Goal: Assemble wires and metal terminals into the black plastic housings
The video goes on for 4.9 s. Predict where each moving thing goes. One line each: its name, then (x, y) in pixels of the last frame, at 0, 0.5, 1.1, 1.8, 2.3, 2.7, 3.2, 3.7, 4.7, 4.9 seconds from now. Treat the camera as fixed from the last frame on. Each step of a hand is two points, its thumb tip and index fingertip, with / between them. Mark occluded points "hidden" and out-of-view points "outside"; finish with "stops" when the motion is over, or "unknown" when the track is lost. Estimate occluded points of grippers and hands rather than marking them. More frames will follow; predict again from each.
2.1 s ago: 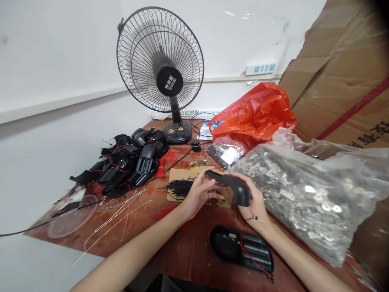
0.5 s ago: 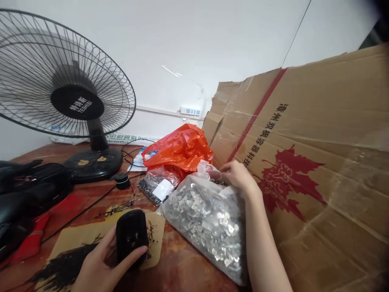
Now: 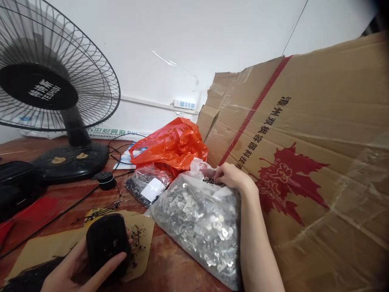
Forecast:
black plastic housing: (112, 249) (109, 248) (101, 261) (97, 267) (97, 271) (98, 271) (98, 272) (99, 270) stops
small metal terminal: hidden (199, 171) (96, 247) (100, 239) (91, 241) stops
right hand: (218, 181)/(214, 183) (199, 166)/(193, 169) (103, 241)/(105, 232) (107, 237)/(110, 235) (104, 242)/(98, 239) (104, 239)/(99, 233) (105, 240)/(96, 239) (106, 238)/(101, 237) (107, 236)/(105, 239) (106, 235)/(107, 230)

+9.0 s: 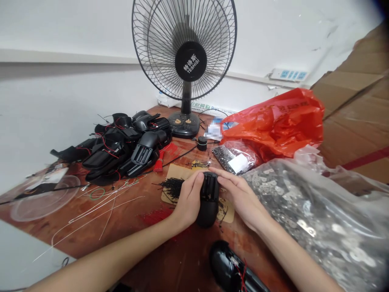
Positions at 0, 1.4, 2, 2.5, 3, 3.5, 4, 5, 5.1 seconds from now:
left hand: (203, 174)/(209, 176) (209, 178)/(212, 171) (209, 176)/(212, 171) (207, 176)/(211, 170) (208, 178)/(211, 170) (207, 178)/(210, 172) (210, 181)/(210, 172) (207, 186)/(210, 173) (207, 187)/(211, 173)

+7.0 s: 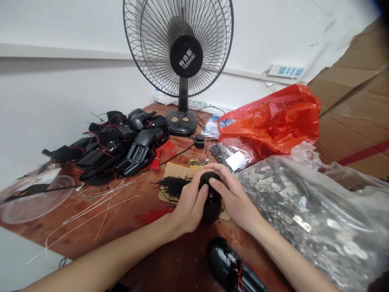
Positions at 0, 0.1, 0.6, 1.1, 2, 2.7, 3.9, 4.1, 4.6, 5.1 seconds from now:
black plastic housing: (211, 200) (211, 199) (204, 186) (202, 179) (209, 174) (210, 172) (208, 158) (158, 126) (116, 122) (134, 130)
left hand: (206, 188)/(209, 172) (205, 186)/(208, 170) (195, 179)/(194, 160) (195, 184)/(193, 163) (206, 178)/(204, 173) (210, 174)/(206, 175) (206, 172)/(199, 156) (172, 140)/(169, 123) (118, 129)/(123, 121) (128, 134)/(129, 124)
right hand: (211, 179)/(206, 168) (211, 178)/(206, 166) (211, 175)/(204, 167) (204, 196)/(204, 175) (208, 191)/(209, 178) (211, 188)/(211, 174) (217, 172)/(216, 158) (216, 171)/(214, 161) (206, 176)/(205, 169) (208, 176)/(206, 171)

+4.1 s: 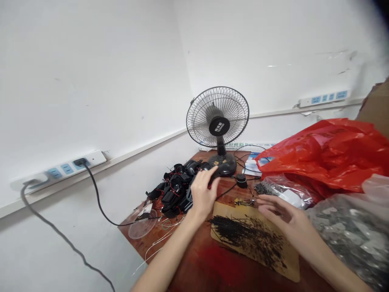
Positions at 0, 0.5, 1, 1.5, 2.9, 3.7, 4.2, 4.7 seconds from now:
black plastic housing: (208, 171) (181, 169) (192, 174) (192, 176) (195, 185) stops
black plastic housing with red wire: outside outside outside outside outside (298, 252) (279, 240) (285, 248)
left hand: (218, 180)/(215, 168) (183, 175)/(185, 168) (189, 178)/(188, 170) (191, 180)/(191, 171) outside (300, 275)/(281, 232) (283, 250)/(261, 207) (278, 248)/(275, 228)
right hand: (261, 208)/(259, 198) (254, 214)/(253, 207) (254, 213)/(253, 209) (253, 214)/(251, 210) (269, 201)/(270, 191) (295, 214)/(283, 205) (290, 233)/(280, 222) (295, 262)/(274, 232)

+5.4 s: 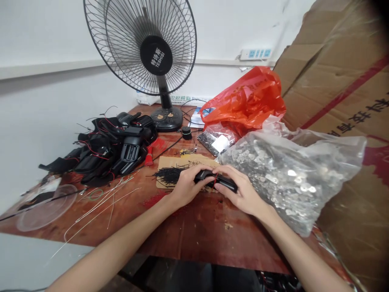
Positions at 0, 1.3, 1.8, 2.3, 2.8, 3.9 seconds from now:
black plastic housing with red wire: (216, 180) (214, 182) (214, 181) (212, 185) (212, 184) (209, 169)
left hand: (212, 179)/(210, 170) (206, 186)/(211, 172) (206, 187)/(212, 173) (210, 191)/(217, 176) (207, 189)/(216, 175) (212, 177)/(199, 154)
right hand: (218, 186)/(213, 172) (221, 181)/(211, 174) (220, 182)/(211, 174) (217, 182)/(207, 180) (217, 181)/(208, 182) (225, 173)/(219, 166)

